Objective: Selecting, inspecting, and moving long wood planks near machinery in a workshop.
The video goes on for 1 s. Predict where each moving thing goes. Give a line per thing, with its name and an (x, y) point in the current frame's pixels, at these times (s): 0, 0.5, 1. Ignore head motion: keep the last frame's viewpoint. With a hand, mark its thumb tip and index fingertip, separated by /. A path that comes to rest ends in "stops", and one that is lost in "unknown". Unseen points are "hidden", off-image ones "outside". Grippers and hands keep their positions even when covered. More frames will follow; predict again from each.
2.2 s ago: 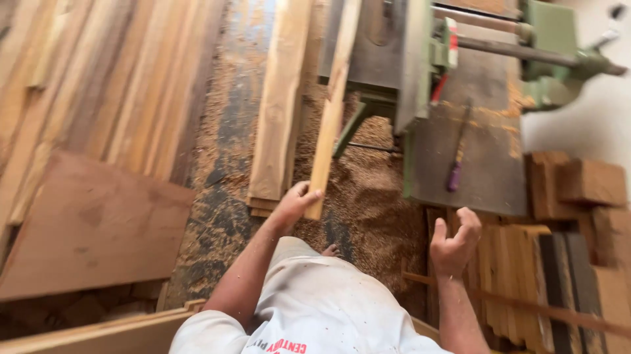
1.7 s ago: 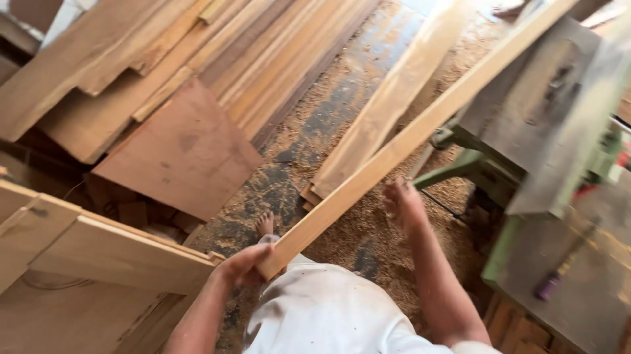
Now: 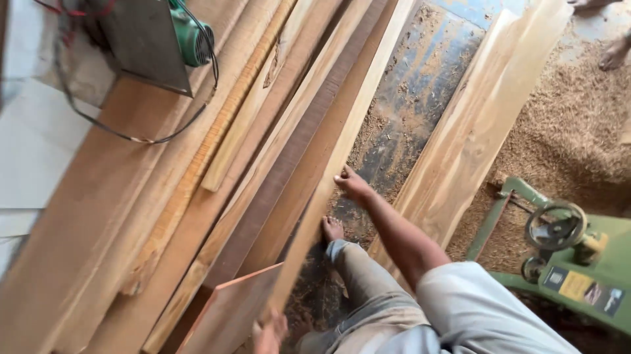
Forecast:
narrow light wood plank: (345, 148) (332, 116) (331, 111)
left hand: (271, 323)/(266, 317) (263, 235)/(264, 233) (232, 254)/(220, 249)
right hand: (336, 173)/(339, 170) (391, 231)/(394, 224) (370, 247)/(372, 238)

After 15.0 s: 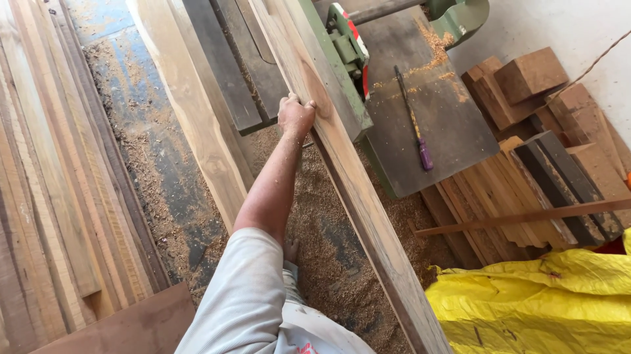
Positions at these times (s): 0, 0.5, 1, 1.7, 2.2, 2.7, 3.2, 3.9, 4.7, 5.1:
wide grained wood plank: (340, 152) (335, 139) (323, 113) (307, 91) (308, 77) (304, 62) (295, 53) (283, 28) (274, 12) (274, 17)
left hand: (313, 103)/(301, 104) (331, 140)/(307, 126) (313, 109)/(302, 109) (331, 144)/(318, 142) (319, 116)/(303, 114) (309, 93)/(294, 94) (317, 111)/(301, 110) (331, 144)/(315, 135) (322, 130)/(305, 123) (316, 120)/(297, 108)

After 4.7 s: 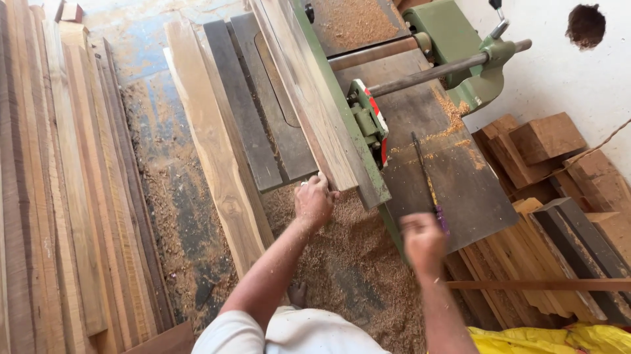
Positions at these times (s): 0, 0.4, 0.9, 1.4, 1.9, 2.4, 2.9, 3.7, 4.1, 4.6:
wide grained wood plank: (301, 84) (301, 88) (297, 81) (293, 76) (288, 67) (285, 56) (277, 52) (273, 41) (272, 39) (262, 21)
long purple-handled screwdriver: (431, 185) (436, 185) (355, 153) (352, 148) (348, 135) (344, 124) (337, 110) (330, 94) (325, 84) (311, 61)
left hand: (340, 191)/(323, 182) (335, 181)/(317, 168) (329, 168)/(312, 155) (321, 156)/(307, 142) (318, 147)/(307, 139) (313, 133)/(307, 136) (296, 145)/(287, 134) (273, 155)/(239, 146) stops
right hand: (404, 217)/(408, 219) (434, 205)/(442, 203) (376, 178)/(373, 163) (370, 170)/(367, 159) (365, 152)/(362, 144) (362, 141)/(358, 136) (359, 127)/(359, 126) (348, 108)/(351, 109) (341, 96)/(350, 99) (326, 72)/(331, 79)

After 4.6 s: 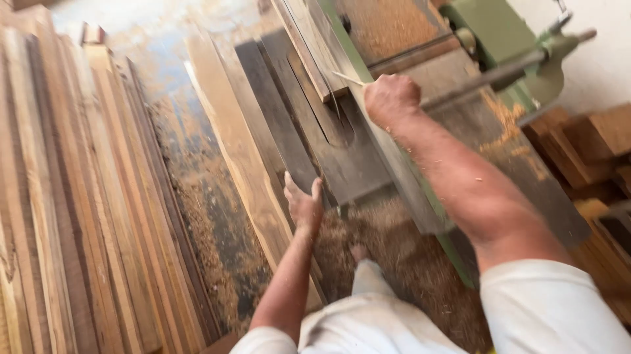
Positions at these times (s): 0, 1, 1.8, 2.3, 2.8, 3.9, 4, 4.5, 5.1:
long purple-handled screwdriver: (359, 83) outside hidden hidden hidden hidden hidden hidden hidden
right hand: (378, 94)/(382, 100) outside unknown

